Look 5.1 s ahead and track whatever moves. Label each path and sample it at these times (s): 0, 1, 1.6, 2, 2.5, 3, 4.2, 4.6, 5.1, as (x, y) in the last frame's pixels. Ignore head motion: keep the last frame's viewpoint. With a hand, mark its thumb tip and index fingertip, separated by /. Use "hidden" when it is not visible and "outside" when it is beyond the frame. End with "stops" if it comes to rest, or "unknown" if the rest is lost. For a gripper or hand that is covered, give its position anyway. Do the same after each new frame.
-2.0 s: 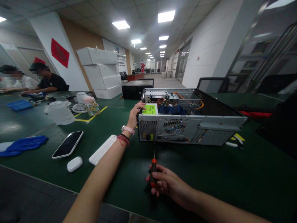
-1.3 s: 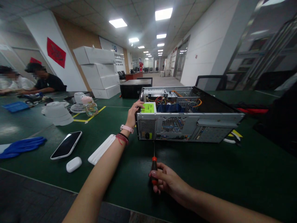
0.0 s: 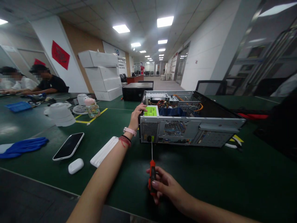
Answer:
orange and black screwdriver: (153, 169) (141, 154) (140, 155) (142, 154) (150, 151) (148, 151) (146, 151) (146, 152) (143, 152)
right hand: (153, 183)/(148, 173) (138, 166)/(136, 159) (138, 167)/(136, 160) (141, 164)/(137, 159) (149, 158)/(148, 158) (144, 158)/(143, 157) (145, 164)/(140, 164) (145, 161)/(141, 163) (144, 166)/(138, 162)

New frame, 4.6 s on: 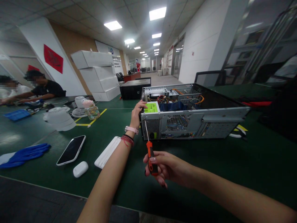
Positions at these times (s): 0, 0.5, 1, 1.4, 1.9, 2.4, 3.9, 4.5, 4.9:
right hand: (150, 159)/(146, 161) (149, 164)/(142, 161) (147, 163)/(144, 163) (147, 166)/(144, 166) (147, 167)/(144, 167) (149, 164)/(139, 164) (149, 162)/(148, 162) (156, 155)/(142, 157) (155, 159)/(142, 154)

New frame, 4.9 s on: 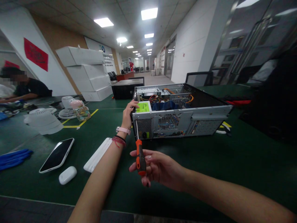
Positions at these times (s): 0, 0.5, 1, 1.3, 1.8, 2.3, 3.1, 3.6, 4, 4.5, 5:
right hand: (146, 158)/(132, 155) (142, 158)/(136, 155) (140, 160)/(137, 159) (139, 162)/(138, 160) (145, 156)/(137, 157) (144, 156)/(138, 157) (144, 158)/(144, 159) (142, 160)/(144, 159) (144, 159)/(144, 159) (142, 160)/(141, 158) (142, 164)/(144, 159)

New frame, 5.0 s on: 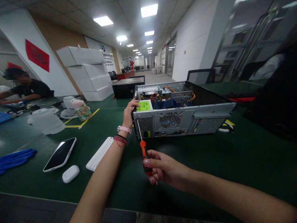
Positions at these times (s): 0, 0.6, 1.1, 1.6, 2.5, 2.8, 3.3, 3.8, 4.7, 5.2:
orange and black screwdriver: (144, 149) (144, 149) (143, 149) (144, 149) (144, 149) (144, 149) (144, 148) (151, 146) stops
right hand: (143, 163)/(145, 158) (144, 160)/(144, 156) (145, 159)/(140, 154) (146, 158)/(142, 155) (144, 161)/(145, 158) (145, 161)/(145, 156) (147, 156)/(144, 155) (146, 156)/(146, 152) (149, 144)/(150, 157) (152, 143)/(149, 155)

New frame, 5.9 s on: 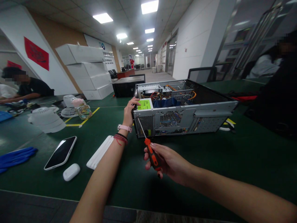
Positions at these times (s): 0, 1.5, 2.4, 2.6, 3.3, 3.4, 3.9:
orange and black screwdriver: (149, 147) (144, 152) (151, 148) (151, 147) (153, 146) (155, 146) (163, 145)
right hand: (150, 143)/(145, 150) (144, 168)/(140, 163) (147, 160)/(146, 157) (148, 160)/(145, 156) (149, 158)/(147, 155) (148, 159)/(149, 155) (155, 152)/(160, 160)

